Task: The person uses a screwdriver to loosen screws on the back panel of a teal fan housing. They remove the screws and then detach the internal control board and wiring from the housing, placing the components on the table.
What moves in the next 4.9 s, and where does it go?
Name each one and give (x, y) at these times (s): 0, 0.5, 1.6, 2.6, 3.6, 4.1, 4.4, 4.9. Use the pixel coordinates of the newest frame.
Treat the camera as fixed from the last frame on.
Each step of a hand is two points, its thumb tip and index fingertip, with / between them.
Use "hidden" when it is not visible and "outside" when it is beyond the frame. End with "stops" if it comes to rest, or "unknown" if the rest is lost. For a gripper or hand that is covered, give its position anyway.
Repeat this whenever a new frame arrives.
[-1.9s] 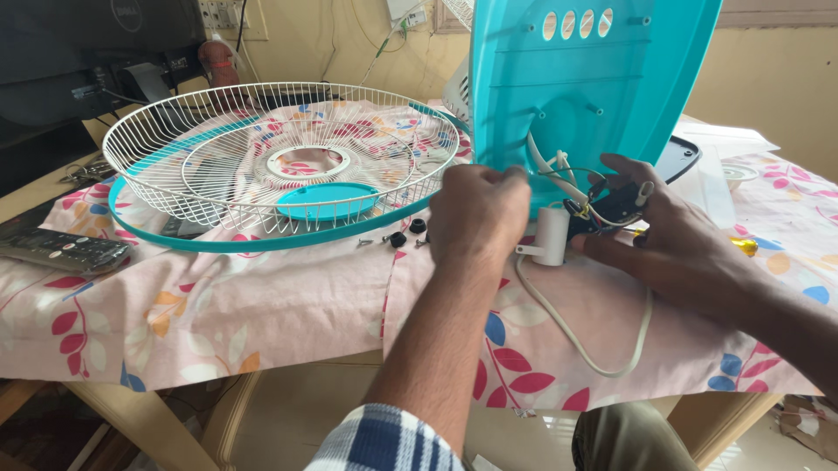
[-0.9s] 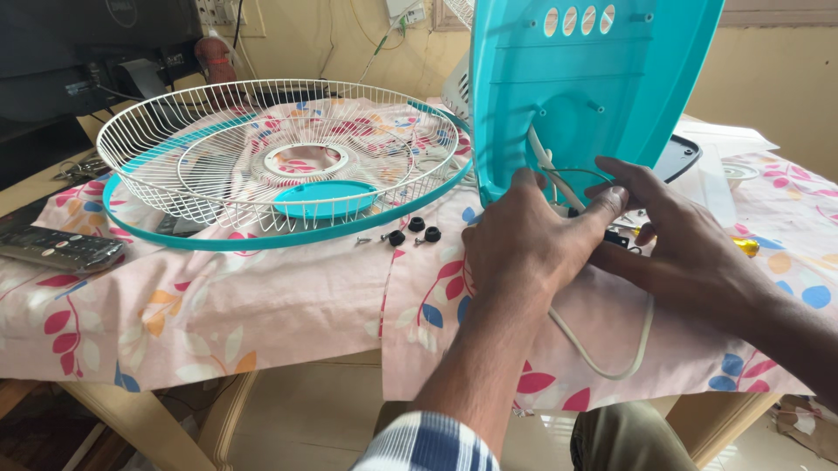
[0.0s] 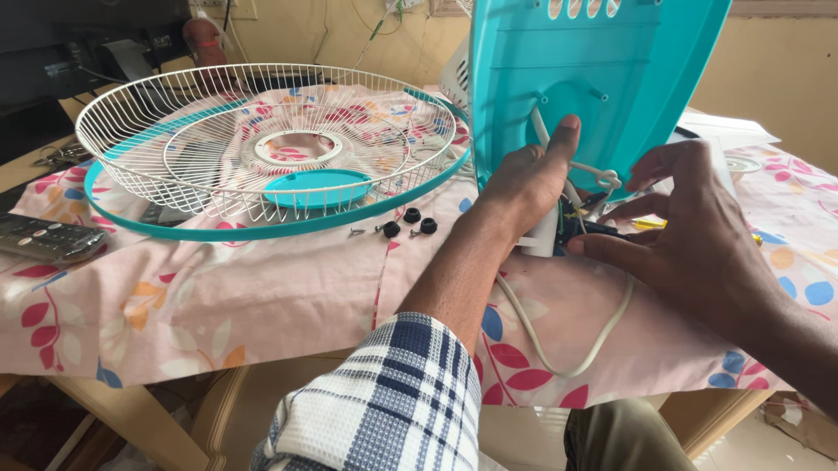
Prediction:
teal table fan body: (585, 92) (583, 94) (547, 94) (544, 93) (544, 93) (544, 93) (544, 93) (531, 91)
white wire fan guard with teal rim: (272, 149) (272, 149) (272, 149) (271, 148) (272, 150) (270, 131) (279, 124) (280, 128)
left hand: (577, 117)/(559, 167) (506, 108)/(518, 154) (441, 163)/(432, 159) (408, 163)/(417, 163) (378, 186)/(380, 181) (381, 157)/(364, 154) (388, 155)/(371, 147) (456, 134)/(424, 129)
right hand: (578, 247)/(641, 167) (575, 246)/(617, 177) (625, 204)/(628, 150) (629, 193)/(650, 142) (603, 169)/(600, 143) (600, 174)/(602, 137) (602, 173)/(603, 136) (601, 166)/(582, 140)

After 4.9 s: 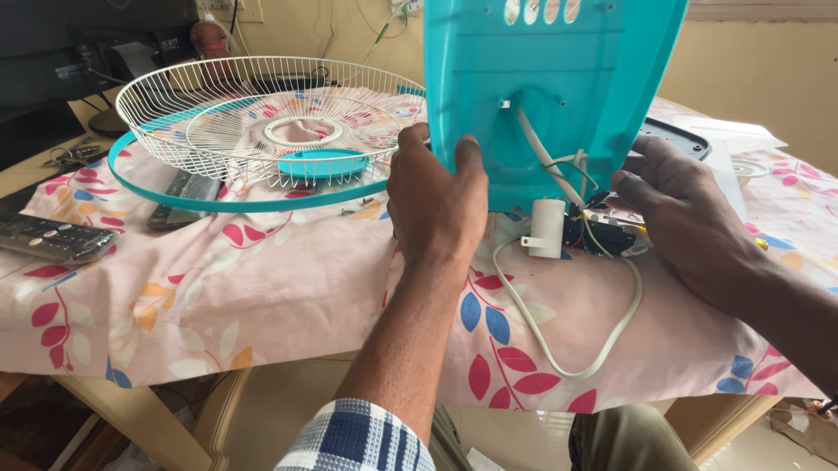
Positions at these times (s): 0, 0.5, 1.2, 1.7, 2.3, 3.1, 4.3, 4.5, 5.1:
teal table fan body: (543, 98) (509, 104) (512, 102) (512, 102) (498, 103) (459, 103) (447, 99) (448, 100) (449, 109)
black vented base panel: (668, 144) (668, 144) (668, 144) (668, 144) (655, 159) (651, 164) (737, 160) (742, 165) (739, 173)
left hand: (467, 140)/(436, 134) (459, 150)/(388, 132) (427, 192)/(375, 153) (531, 138)/(469, 106) (571, 157)/(498, 49) (548, 145)/(461, 35) (553, 143)/(467, 55) (561, 144)/(472, 56) (547, 154)/(456, 53)
right hand: (613, 172)/(594, 147) (602, 197)/(575, 157) (616, 203)/(598, 188) (613, 218)/(617, 198) (611, 205)/(640, 192) (612, 199)/(623, 196) (689, 218)/(708, 181) (694, 211)/(706, 200) (678, 238)/(664, 225)

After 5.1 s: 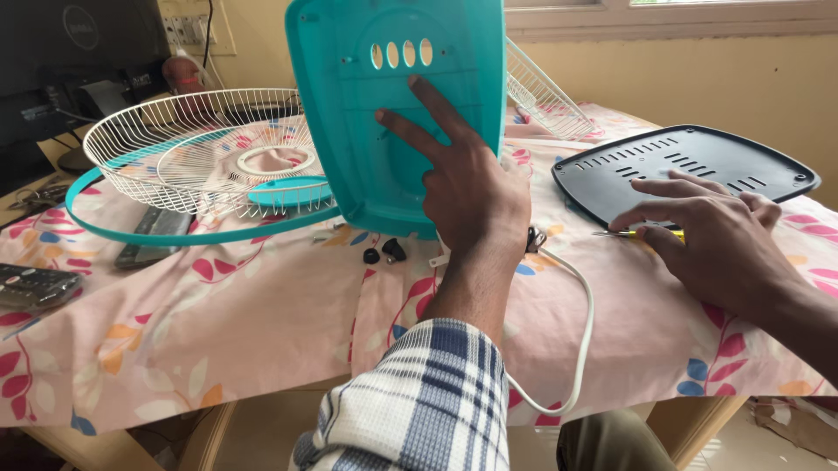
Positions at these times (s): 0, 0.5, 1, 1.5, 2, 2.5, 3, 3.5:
teal table fan body: (403, 128) (370, 127) (354, 128) (356, 127) (349, 130) (346, 128) (336, 129) (345, 137)
black switch block with white capacitor and wiring: (534, 241) (492, 277) (471, 277) (475, 278) (455, 284) (327, 261) (279, 270) (291, 276)
left hand: (501, 167)/(404, 76) (473, 162)/(394, 65) (456, 168)/(373, 67) (457, 166)/(370, 67) (430, 157)/(346, 71) (344, 137)/(271, 53) (323, 150)/(289, 92) (307, 118)/(285, 110)
right hand: (631, 240)/(619, 228) (627, 221)/(642, 187) (596, 139)/(625, 78) (580, 100)/(576, 105) (615, 42)/(606, 50) (607, 42)/(597, 40) (571, 128)/(580, 51) (614, 137)/(640, 46)

